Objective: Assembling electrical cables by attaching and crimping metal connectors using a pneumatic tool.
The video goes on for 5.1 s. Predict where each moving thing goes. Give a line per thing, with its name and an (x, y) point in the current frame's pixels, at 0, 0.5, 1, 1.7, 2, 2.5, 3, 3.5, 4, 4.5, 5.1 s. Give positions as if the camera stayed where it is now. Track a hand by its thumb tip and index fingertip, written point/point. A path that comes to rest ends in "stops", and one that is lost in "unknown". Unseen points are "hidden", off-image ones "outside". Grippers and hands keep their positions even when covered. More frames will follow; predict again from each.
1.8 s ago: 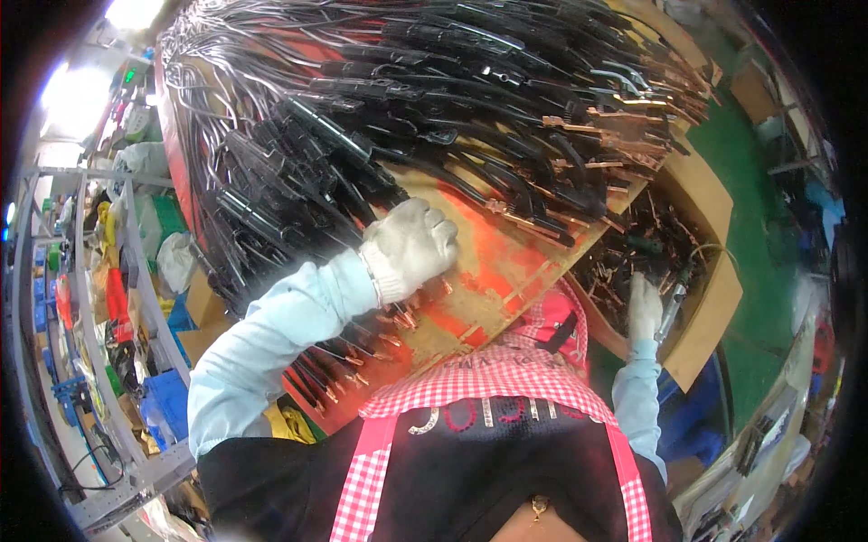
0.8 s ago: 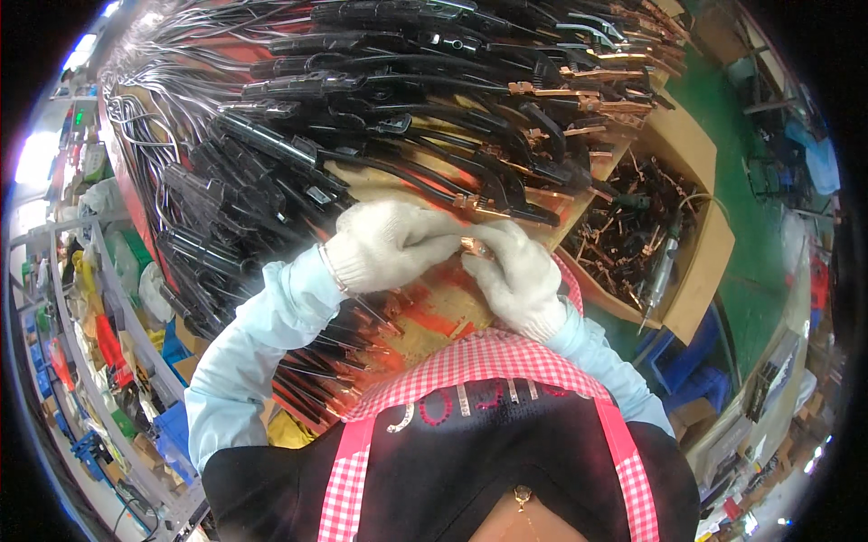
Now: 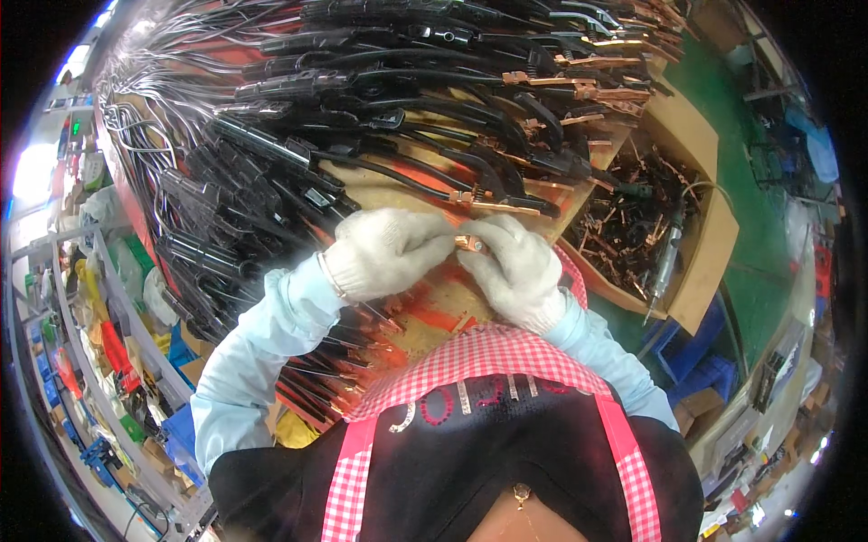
silver pneumatic screwdriver: (665, 268) (665, 268) (665, 268) (665, 268) (665, 268) (665, 268) (665, 268) (665, 268) (683, 230) (682, 211) (651, 242)
copper and black electrode clamp: (472, 244) (461, 261) (491, 261) (471, 267) (466, 264) (461, 259) (457, 257) (490, 260) (494, 245) (485, 229) (485, 231)
left hand: (443, 245)/(441, 241) (441, 267)/(440, 266) (443, 261)/(445, 261) (440, 275)/(442, 270) (447, 267)/(439, 271) (444, 260)/(437, 259) (432, 269)/(413, 262) (450, 278)/(447, 236) (461, 255)/(461, 222) (460, 239)/(456, 220) (463, 244)/(454, 230)
right hand: (461, 261)/(468, 235) (454, 277)/(456, 257) (490, 281)/(485, 249) (475, 286)/(465, 250) (475, 285)/(464, 247) (460, 277)/(459, 242) (455, 278)/(454, 243) (601, 216)/(635, 191) (663, 235)/(672, 234) (614, 201)/(606, 141) (543, 228)/(576, 181)

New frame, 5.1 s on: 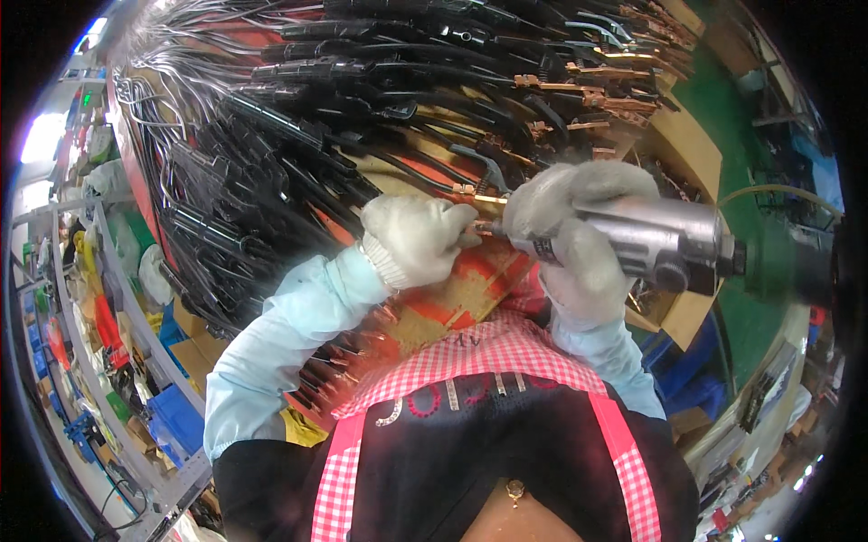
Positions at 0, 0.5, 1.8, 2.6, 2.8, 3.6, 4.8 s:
silver pneumatic screwdriver: (648, 241) (632, 258) (681, 263) (669, 285) stops
copper and black electrode clamp: (487, 228) (491, 227) (546, 164) (537, 180) stops
black cable with handle sleeve: (353, 201) (361, 201) (389, 171) (403, 164) stops
left hand: (464, 239)/(456, 225) (457, 245)/(468, 222) (516, 180)/(509, 151) (427, 316)/(428, 295) (401, 233)/(411, 212) (426, 227)/(436, 208) (439, 235)/(443, 234)
right hand: (545, 223)/(580, 179) (532, 239)/(571, 199) (670, 267)/(684, 267) (421, 236)/(429, 217) (421, 247)/(436, 241) (646, 266)/(649, 235) (466, 257)/(469, 224)

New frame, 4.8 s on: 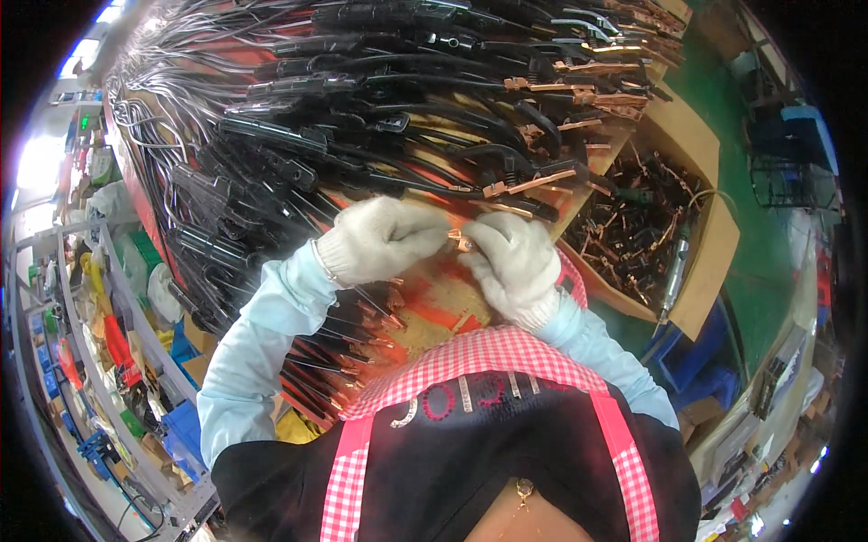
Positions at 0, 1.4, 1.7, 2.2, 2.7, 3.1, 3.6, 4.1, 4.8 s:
copper and black electrode clamp: (468, 244) (472, 272) (478, 266) (484, 257) (472, 243) (468, 253) (457, 259) (451, 255) (446, 254)
black cable with handle sleeve: (330, 217) (358, 220) (359, 217) (353, 216) (329, 213) (329, 214) (325, 218) stops
left hand: (440, 242)/(444, 240) (454, 256)/(441, 239) (458, 253)/(441, 240) (458, 254)/(442, 236) (440, 243)/(445, 229) (436, 259)/(435, 256) (437, 263)/(433, 260) (427, 261)/(417, 259) (415, 258)/(410, 249)
right hand: (469, 261)/(469, 229) (477, 288)/(473, 254) (471, 284)/(472, 239) (485, 268)/(482, 235) (467, 260)/(477, 232) (461, 274)/(468, 245) (463, 275)/(461, 247) (451, 268)/(454, 240) (449, 267)/(448, 241)

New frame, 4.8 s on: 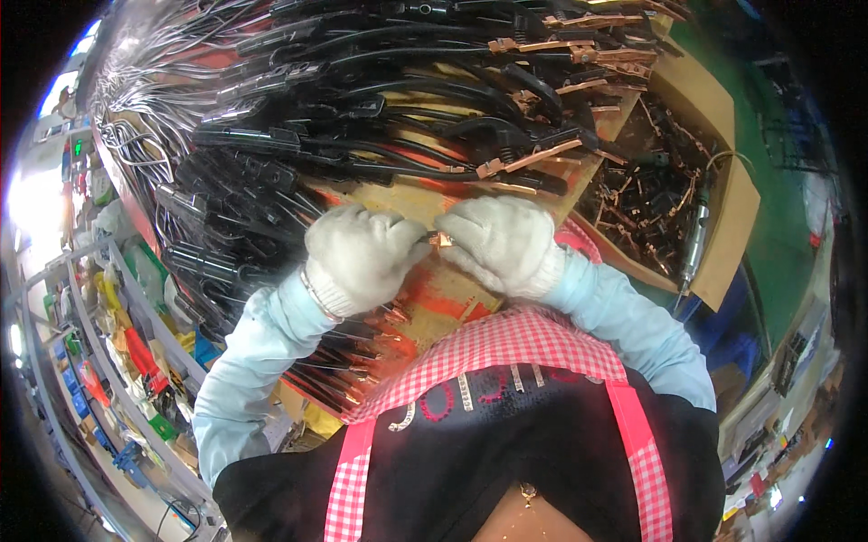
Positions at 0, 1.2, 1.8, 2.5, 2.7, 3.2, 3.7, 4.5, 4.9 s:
silver pneumatic screwdriver: (696, 241) (696, 241) (695, 230) (594, 301) (435, 430) (211, 486) (513, 347) (575, 296) (613, 282)
copper and black electrode clamp: (445, 240) (485, 248) (480, 226) (468, 222) (459, 222) (453, 223) (452, 225) stops
black cable with handle sleeve: (306, 217) (312, 213) (316, 217) (329, 214) stops
left hand: (413, 247)/(407, 237) (437, 253)/(439, 209) (451, 229)/(440, 198) (451, 229)/(438, 209) (455, 231)/(440, 210) (457, 232)/(439, 216) (443, 233)/(439, 216) (442, 230)/(449, 206) (458, 224)/(445, 214)
right hand: (450, 253)/(446, 226) (663, 198)/(697, 183) (713, 202)/(701, 178) (542, 168)/(540, 100) (527, 195)/(552, 111) (529, 217)/(553, 123) (491, 262)/(514, 175) (480, 266)/(514, 190) (489, 261)/(513, 190)

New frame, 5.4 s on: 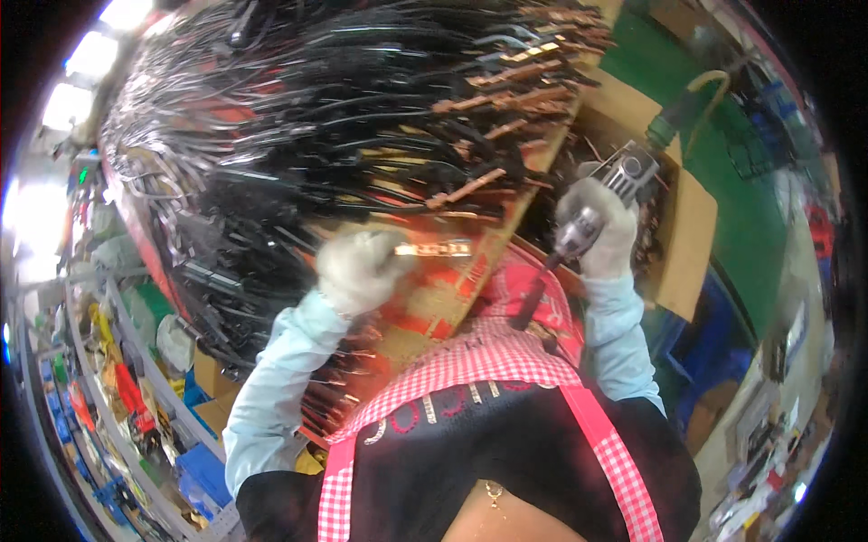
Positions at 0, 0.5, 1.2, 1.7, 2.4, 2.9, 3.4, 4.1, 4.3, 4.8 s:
silver pneumatic screwdriver: (606, 196) (647, 232) (650, 264) stops
copper and black electrode clamp: (434, 249) (459, 217) (444, 224) stops
copper and black electrode clamp: hidden hidden hidden hidden (524, 273) (420, 236) (465, 248) (426, 261) (424, 265) (418, 265)
black cable with handle sleeve: (309, 244) (349, 203) (350, 211) stops
black cable with handle sleeve: hidden hidden hidden (301, 256) (291, 256) (290, 250) (305, 236) (302, 250) stops
left hand: (406, 256)/(400, 240) (429, 220)/(422, 192) (399, 312)/(395, 287) (354, 273)/(344, 268) (345, 288)/(335, 285) (370, 265)/(363, 248) (378, 262)/(378, 246) (389, 271)/(400, 256) (390, 274)/(397, 264) (393, 274)/(392, 272)
right hand: (588, 182)/(580, 179) (633, 236)/(646, 219) (593, 222)/(587, 204) (522, 326)/(518, 320) (522, 262)/(505, 272) (426, 245)/(430, 222) (468, 260)/(472, 239) (422, 280)/(424, 248) (422, 283)/(422, 254) (420, 282)/(422, 255)

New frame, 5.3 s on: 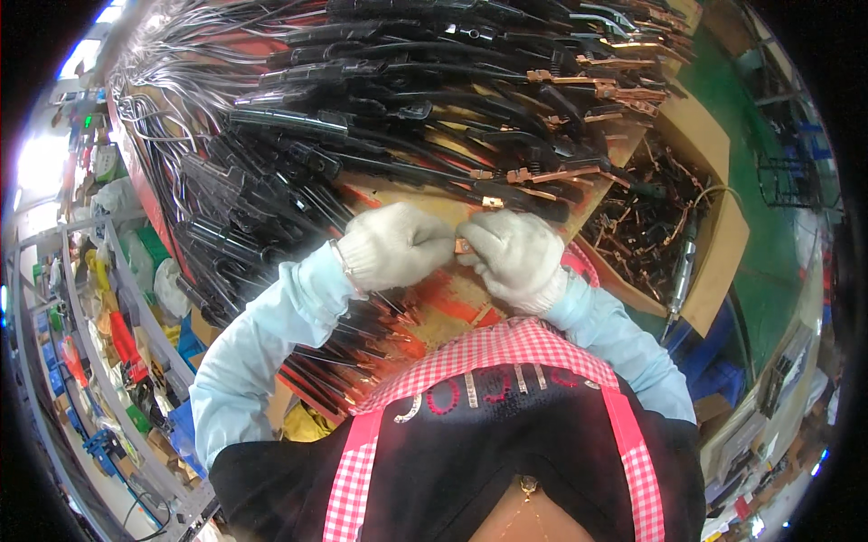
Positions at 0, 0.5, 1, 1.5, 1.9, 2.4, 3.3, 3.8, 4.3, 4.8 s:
silver pneumatic screwdriver: (684, 271) (684, 271) (684, 271) (684, 271) (684, 271) (685, 250) (649, 195) (639, 217) (627, 259) (620, 265)
copper and black electrode clamp: (464, 247) (457, 243) (459, 244) (458, 249) (458, 241) (492, 243) (480, 228) (487, 228) stops
black cable with handle sleeve: (339, 214) (326, 212) (332, 212) (335, 213) (332, 212) (335, 218) (352, 220) (358, 224) stops
left hand: (445, 249)/(441, 252) (420, 253)/(421, 240) (424, 255)/(425, 241) (436, 259)/(425, 253) (439, 247)/(435, 236) (454, 258)/(459, 218) (468, 241)/(449, 232) (463, 248)/(461, 229) stops
right hand: (469, 262)/(467, 233) (457, 258)/(462, 230) (463, 255)/(462, 231) (463, 261)/(462, 236) (459, 254)/(467, 238) (672, 257)/(698, 244) (583, 180)/(565, 124) (552, 221)/(577, 140) (536, 250)/(557, 186) (544, 255)/(554, 177)

